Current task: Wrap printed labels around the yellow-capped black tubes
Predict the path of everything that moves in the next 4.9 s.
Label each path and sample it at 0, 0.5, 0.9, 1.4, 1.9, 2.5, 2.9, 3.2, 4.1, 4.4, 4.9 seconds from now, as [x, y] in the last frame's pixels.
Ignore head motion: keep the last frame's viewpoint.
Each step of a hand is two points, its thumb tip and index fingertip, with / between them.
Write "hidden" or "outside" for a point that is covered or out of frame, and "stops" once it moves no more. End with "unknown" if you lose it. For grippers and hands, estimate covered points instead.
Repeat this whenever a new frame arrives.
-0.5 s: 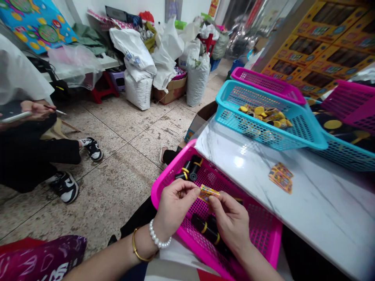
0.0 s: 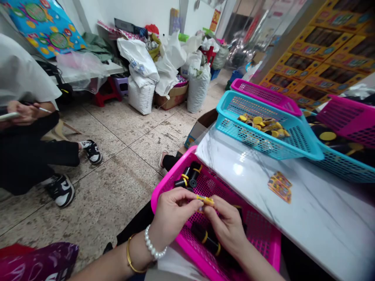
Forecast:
yellow printed label sleeve: [205, 201] [192, 188] [199, 191] [200, 191] [198, 195] [205, 190] [209, 199] [214, 201] [218, 197] [216, 196] [219, 201]
yellow-capped black tube: hidden hidden [195, 210] [220, 203] [214, 201] [222, 198] [223, 210] [229, 214] [221, 198] [219, 197] [221, 204]
left hand: [200, 198]/[199, 199] [193, 186]/[188, 187] [200, 189]/[196, 190] [202, 188]/[197, 189] [200, 192]/[196, 194] [206, 188]/[202, 190] [210, 194]/[205, 197] [215, 200]/[210, 187] [224, 197]/[222, 193] [224, 199]/[225, 191] [223, 193]/[216, 202]
right hand: [205, 207]/[203, 213] [200, 194]/[189, 189] [201, 215]/[191, 208] [221, 210]/[214, 196] [211, 204]/[205, 187] [219, 204]/[214, 184] [219, 212]/[214, 198] [221, 218]/[222, 200] [223, 206]/[225, 196] [222, 204]/[221, 194] [228, 208]/[227, 201]

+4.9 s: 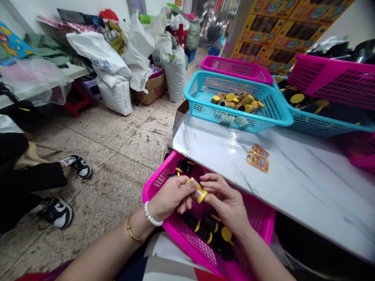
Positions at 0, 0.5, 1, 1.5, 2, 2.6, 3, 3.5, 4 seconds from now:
yellow printed label sleeve: [197, 190] [195, 194] [194, 190] [219, 169] hidden hidden hidden hidden hidden
yellow-capped black tube: [199, 193] [197, 199] [195, 193] [220, 172] hidden hidden hidden hidden hidden
left hand: [199, 182]/[196, 191] [199, 184]/[195, 196] [195, 181]/[194, 192] [203, 212]/[202, 200] [197, 255]/[191, 246] [198, 232]/[200, 224] [192, 207]/[193, 197] [196, 208]/[197, 201] [221, 185]/[221, 186]
right hand: [205, 195]/[203, 188] [201, 203]/[200, 197] [200, 198]/[200, 193] [229, 178]/[227, 173] [229, 176]/[221, 172] [217, 206]/[213, 188] [262, 165]/[258, 160] [262, 159]/[260, 160] [266, 154]/[264, 159]

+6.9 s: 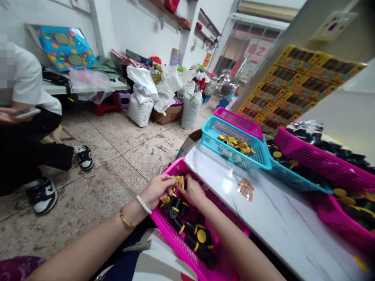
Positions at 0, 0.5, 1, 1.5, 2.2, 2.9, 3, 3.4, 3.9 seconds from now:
yellow printed label sleeve: [178, 183] [181, 187] [181, 189] [184, 189] [189, 192] [190, 191] [190, 191] [193, 197] [248, 144]
yellow-capped black tube: hidden [193, 191] [192, 190] [192, 194] [192, 194] [192, 192] [192, 192] [195, 198] [250, 144]
left hand: [180, 180]/[177, 182] [180, 184]/[180, 185] [180, 186]/[180, 186] [181, 186]/[180, 186] [197, 197]/[196, 192] [196, 193]/[194, 191] [194, 187]/[192, 192] [196, 187]/[191, 197] [202, 223]/[200, 222]
right hand: [181, 187]/[183, 181] [197, 192]/[196, 186] [192, 191]/[196, 189] [189, 200]/[194, 193] [194, 201]/[196, 191] [194, 194]/[195, 195] [196, 194]/[194, 190] [197, 197]/[199, 188] [250, 151]/[252, 144]

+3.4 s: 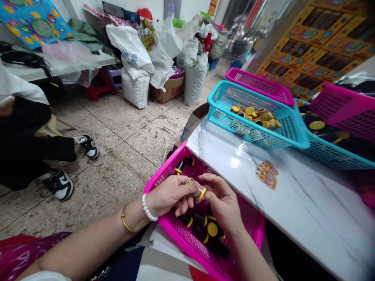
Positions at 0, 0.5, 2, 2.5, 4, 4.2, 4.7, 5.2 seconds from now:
yellow printed label sleeve: [198, 192] [285, 114] hidden hidden hidden hidden hidden hidden
yellow-capped black tube: [200, 194] [288, 113] hidden hidden hidden hidden hidden hidden
yellow printed label sleeve: hidden hidden [202, 184] [198, 188] [194, 181] stops
left hand: [201, 182]/[195, 192] [210, 225]/[208, 219] [194, 177]/[190, 186] [196, 182]/[195, 185] [193, 177]/[188, 177] [195, 178]/[193, 181] [196, 181]/[193, 182] [194, 178]/[190, 180]
right hand: [204, 192]/[205, 180] [289, 125]/[293, 112] [203, 178]/[203, 189] [201, 183]/[202, 198] [208, 187]/[212, 183] [209, 185]/[215, 183] [211, 183]/[211, 184] [203, 189]/[210, 185]

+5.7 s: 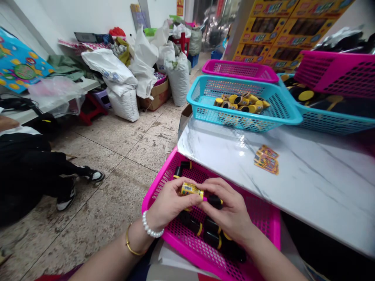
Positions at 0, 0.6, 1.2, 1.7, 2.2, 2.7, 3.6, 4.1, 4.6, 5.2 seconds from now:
yellow printed label sleeve: [192, 191] [192, 194] [196, 198] [203, 189] hidden hidden hidden hidden hidden hidden
yellow-capped black tube: [196, 193] [194, 196] [198, 200] [205, 191] hidden hidden hidden hidden hidden hidden
yellow printed label sleeve: hidden hidden hidden hidden hidden [265, 155] [199, 190] [199, 194] [195, 194] [184, 186]
left hand: [201, 196]/[198, 187] [191, 185]/[190, 191] [196, 187]/[193, 199] [199, 191]/[202, 191] [208, 230]/[212, 225] [209, 201]/[210, 202] [185, 183]/[187, 192] [188, 186]/[191, 190] [191, 189]/[192, 192] [184, 182]/[182, 184]
right hand: [203, 200]/[198, 188] [202, 202]/[197, 185] [204, 205]/[204, 201] [209, 197]/[205, 192] [271, 150]/[268, 148] [268, 157]/[270, 160] [200, 184]/[204, 197] [202, 186]/[206, 201] [199, 190]/[201, 202] [187, 203]/[186, 196]

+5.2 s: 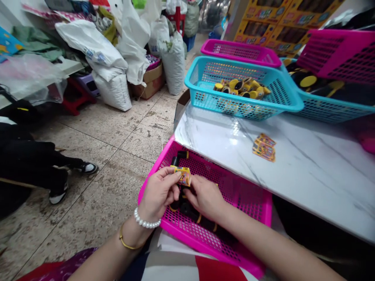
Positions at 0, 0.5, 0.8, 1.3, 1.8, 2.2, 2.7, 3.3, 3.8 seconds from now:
yellow printed label sleeve: [183, 176] [184, 171] [183, 172] [183, 171] [187, 175] [198, 174] [211, 180] [199, 195] [198, 193]
yellow-capped black tube: hidden hidden [198, 182] [200, 174] [200, 179] [206, 176] [216, 181] [208, 199] [205, 195]
left hand: [183, 172]/[180, 173] [183, 170]/[182, 171] [182, 170]/[181, 171] [185, 169]/[183, 171] [185, 171]/[183, 173] [185, 171]/[183, 168] [227, 200]/[229, 175] [202, 150]/[210, 160] [198, 180]/[194, 186]
right hand: [185, 191]/[184, 184] [188, 198]/[182, 188] [196, 180]/[190, 172] [202, 181]/[201, 169] [201, 183]/[197, 171] [204, 183]/[206, 167] [220, 195]/[225, 176] [228, 207]/[219, 185] [213, 200]/[211, 178]

